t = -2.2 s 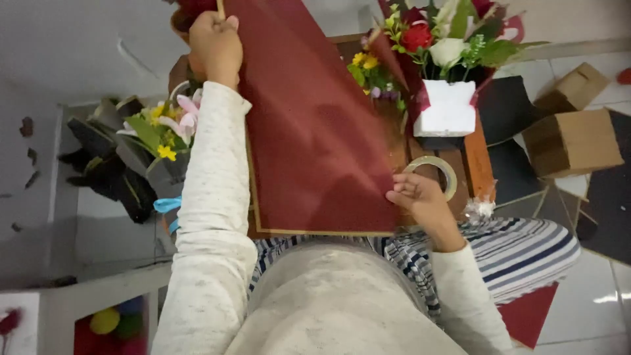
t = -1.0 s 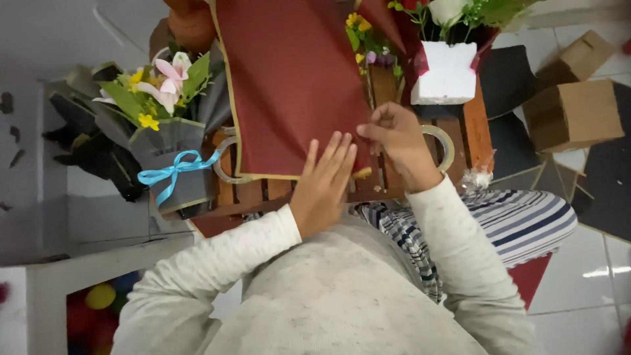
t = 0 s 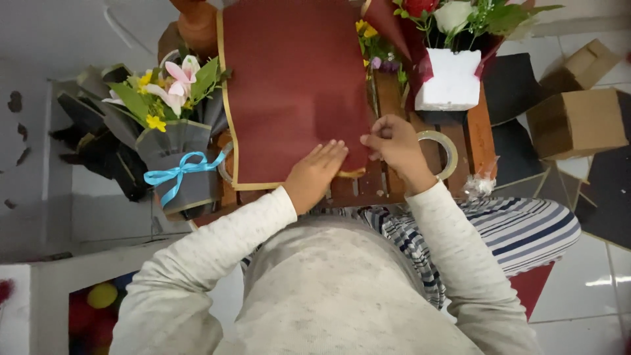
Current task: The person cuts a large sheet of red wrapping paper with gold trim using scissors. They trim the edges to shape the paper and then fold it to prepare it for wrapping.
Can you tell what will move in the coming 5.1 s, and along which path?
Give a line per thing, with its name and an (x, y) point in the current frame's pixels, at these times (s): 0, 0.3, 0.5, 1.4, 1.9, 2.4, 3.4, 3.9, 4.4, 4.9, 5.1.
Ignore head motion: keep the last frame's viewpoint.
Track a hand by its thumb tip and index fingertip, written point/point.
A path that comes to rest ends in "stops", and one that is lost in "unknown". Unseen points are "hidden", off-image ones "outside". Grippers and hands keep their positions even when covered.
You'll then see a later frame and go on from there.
red wrapping paper with gold trim: (294, 94) (293, 84) (292, 83) (301, 100) (311, 98) (305, 108) (305, 114) stops
black-handled scissors: hidden (329, 169) (329, 174) (367, 171) (405, 155) (428, 202) (416, 199) (413, 192) stops
left hand: (329, 166)/(347, 146) (318, 146)/(338, 126) (320, 151)/(337, 130) (357, 178)/(363, 156) (369, 176)/(378, 158) (372, 171)/(381, 153) (374, 168)/(380, 151) (382, 179)/(390, 161) stops
right hand: (364, 139)/(373, 132) (339, 157)/(345, 154) (331, 174)/(333, 158) (370, 183)/(378, 168) (396, 175)/(406, 161) (422, 225)/(452, 206) (412, 222)/(439, 201) (405, 211)/(435, 195) stops

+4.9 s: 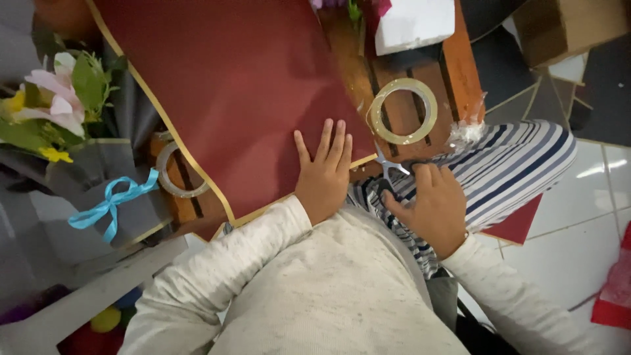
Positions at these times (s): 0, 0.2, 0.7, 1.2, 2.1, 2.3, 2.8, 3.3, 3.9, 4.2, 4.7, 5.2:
left hand: (351, 158)/(354, 133) (350, 158)/(354, 133) (348, 157)/(355, 134) (349, 156)/(355, 131) (349, 156)/(356, 132) (349, 157)/(355, 132) (350, 158)/(355, 133) (348, 159)/(354, 134) (361, 178)/(351, 144) (349, 149)/(348, 135) (363, 157)/(344, 111) (363, 159)/(344, 110)
right hand: (384, 189)/(413, 171) (383, 188)/(414, 168) (384, 189)/(416, 169) (386, 191)/(414, 177) (389, 189)/(418, 176) (388, 187)/(417, 171) (389, 188)/(418, 170) (388, 182)/(419, 168) (382, 193)/(413, 188) (381, 191)/(411, 183) (378, 186)/(409, 168) (380, 186)/(412, 167)

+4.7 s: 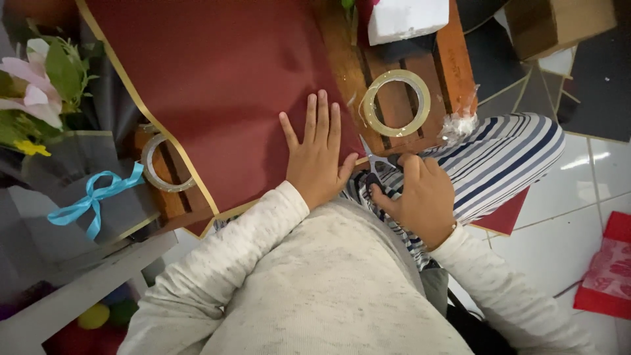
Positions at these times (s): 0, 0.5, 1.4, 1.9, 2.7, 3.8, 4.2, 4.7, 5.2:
black-handled scissors: (375, 163) (376, 161) (373, 157) (372, 155) (378, 154) (375, 151) (377, 152) (375, 150) (373, 146)
right hand: (372, 180)/(402, 161) (373, 180)/(406, 160) (370, 176)/(403, 157) (371, 172)/(401, 153) (374, 177)/(407, 156) (370, 171)/(403, 152) (375, 175)/(408, 155) (374, 171)/(404, 149) (371, 166)/(402, 147)

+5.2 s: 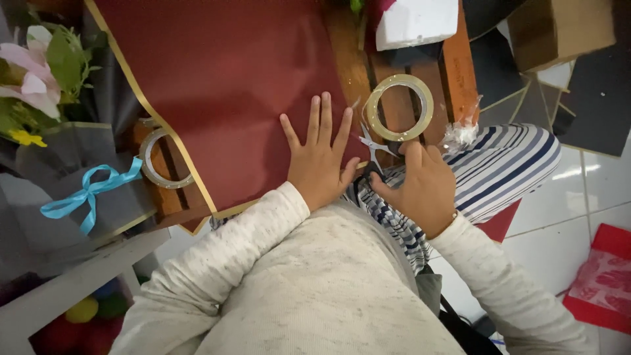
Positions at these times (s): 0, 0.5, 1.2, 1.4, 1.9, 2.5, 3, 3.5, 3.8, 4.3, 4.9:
red wrapping paper with gold trim: (234, 94) (231, 92) (231, 91) (229, 90) (233, 88) (233, 91) (232, 93) (233, 95) (235, 88) (230, 74) (230, 74)
black-handled scissors: (376, 150) (372, 146) (371, 145) (376, 159) (378, 165) (371, 161) stops
left hand: (357, 157)/(351, 109) (356, 157)/(350, 108) (355, 156)/(350, 109) (350, 165)/(350, 118) (334, 155)/(338, 123) (346, 151)/(340, 106) stops
right hand: (373, 170)/(405, 152) (370, 166)/(400, 150) (370, 163)/(400, 151) (376, 179)/(401, 167) (378, 186)/(403, 172) (371, 177)/(393, 166) (370, 181)/(390, 171) (369, 180)/(392, 174) (365, 179)/(392, 175) (360, 185)/(387, 187) (362, 180)/(385, 186)

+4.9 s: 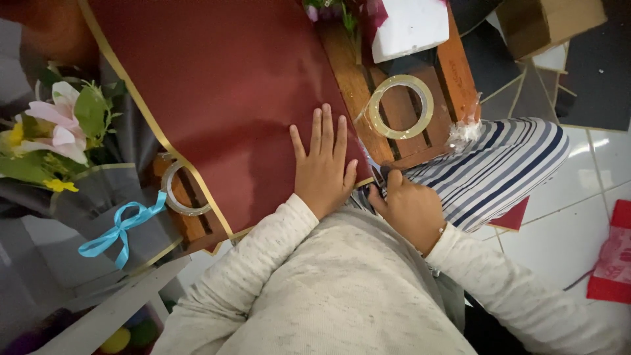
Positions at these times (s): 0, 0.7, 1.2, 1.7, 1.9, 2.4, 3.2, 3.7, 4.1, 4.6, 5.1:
black-handled scissors: (375, 169) (373, 166) (374, 165) (374, 164) (373, 161) (374, 160) (376, 161) (375, 157) (374, 156) (374, 153) (372, 151)
right hand: (371, 186)/(396, 190) (371, 179)/(398, 186) (374, 176)/(398, 183) (375, 178)/(399, 184) (372, 175)/(397, 180) (376, 174)/(399, 178) (375, 179)/(402, 178) (376, 173)/(400, 174) (374, 171)/(400, 171) (377, 170)/(400, 169) (374, 165)/(398, 165)

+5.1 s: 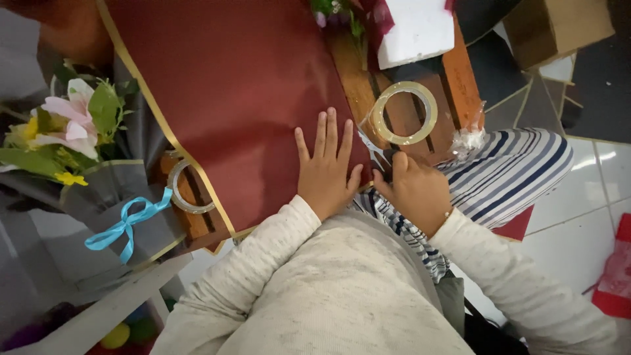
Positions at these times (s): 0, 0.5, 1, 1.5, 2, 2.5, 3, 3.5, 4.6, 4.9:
red wrapping paper with gold trim: (240, 103) (238, 102) (239, 102) (238, 102) (237, 101) (237, 101) (236, 98) (239, 92) (245, 78) (245, 78)
black-handled scissors: (376, 154) (373, 151) (372, 149) (372, 146) (371, 145) (369, 146) (369, 146) (368, 143) (379, 157) (379, 157)
bouquet with white foam base and red wrap: (413, 31) (413, 31) (413, 31) (413, 31) (413, 31) (413, 31) (413, 31) (413, 31) outside outside
right hand: (378, 168)/(402, 169) (375, 167)/(399, 168) (375, 168)/(398, 165) (377, 167)/(399, 164) (376, 164)/(398, 164) (375, 165)/(397, 165) (372, 165)/(395, 164) (374, 150)/(383, 146) (415, 32)/(433, 32) (427, 22)/(430, 24)

